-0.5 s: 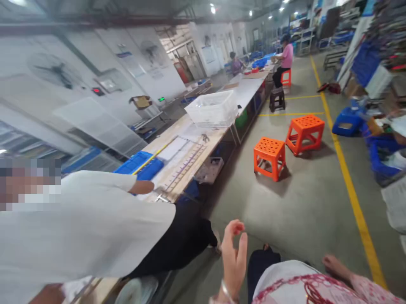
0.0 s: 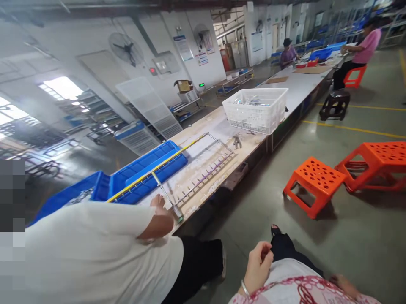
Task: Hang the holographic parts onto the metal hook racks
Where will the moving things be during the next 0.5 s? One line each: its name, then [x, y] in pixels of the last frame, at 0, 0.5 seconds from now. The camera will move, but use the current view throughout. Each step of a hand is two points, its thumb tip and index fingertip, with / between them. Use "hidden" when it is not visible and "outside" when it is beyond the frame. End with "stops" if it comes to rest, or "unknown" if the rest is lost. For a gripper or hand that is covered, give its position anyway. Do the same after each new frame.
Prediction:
left hand: [271, 253]/[272, 250] [231, 183]/[231, 185]

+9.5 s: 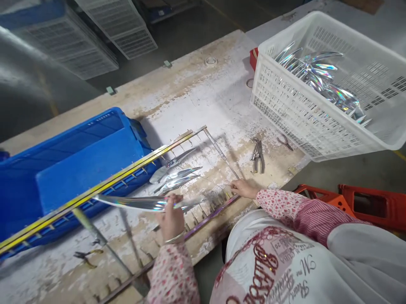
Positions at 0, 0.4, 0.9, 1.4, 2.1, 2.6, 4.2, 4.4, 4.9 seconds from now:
curved holographic part: hidden [203, 201] [204, 198] [208, 162] [208, 157] [214, 163] [216, 164] [215, 167] [215, 162]
L-shaped metal socket wrench: [255, 155] [255, 155] [255, 155] hidden hidden [256, 157] hidden [245, 154] [235, 166]
right hand: [232, 190]/[232, 191] [231, 191]/[232, 191] [232, 190]/[231, 191] [213, 148]/[210, 145] [205, 138]/[198, 129] [254, 153]/[253, 152] unknown

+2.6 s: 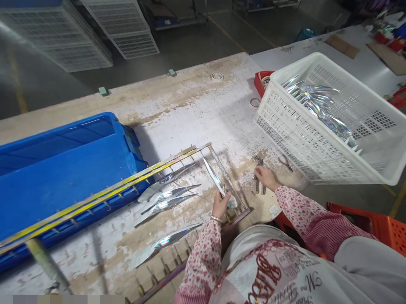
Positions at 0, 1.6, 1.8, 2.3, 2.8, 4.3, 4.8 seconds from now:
L-shaped metal socket wrench: [258, 176] hidden [250, 175] [240, 187] [230, 180] [233, 179] [233, 166]
left hand: [229, 191]/[225, 188] [230, 194]/[222, 187] [232, 204]/[224, 193] [231, 201]/[224, 192] [231, 198]/[226, 192] [243, 216]/[236, 216] [241, 215]/[236, 216]

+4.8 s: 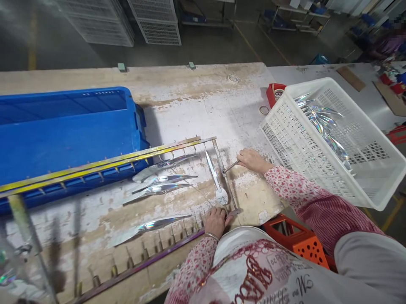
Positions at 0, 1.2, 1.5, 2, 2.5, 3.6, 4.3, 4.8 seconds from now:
curved holographic part: [216, 177] [216, 177] [216, 177] [216, 177] [216, 177] [205, 191] [207, 182] [207, 182]
L-shaped metal socket wrench: [233, 165] [219, 166] [213, 143] [222, 164] [218, 147] [207, 135] [216, 151] [214, 138]
left hand: [230, 215]/[225, 215] [230, 218]/[226, 215] [231, 219]/[227, 217] [231, 218]/[227, 216] [228, 211]/[224, 207] [206, 186]/[198, 185] [229, 176]/[231, 177] [229, 176]/[231, 177]
right hand: [237, 164]/[240, 161] [219, 155]/[219, 153] [217, 143]/[219, 142] [220, 149]/[220, 148] [223, 143]/[225, 140] [211, 143]/[214, 141] [224, 145]/[225, 145] [221, 138]/[223, 137]

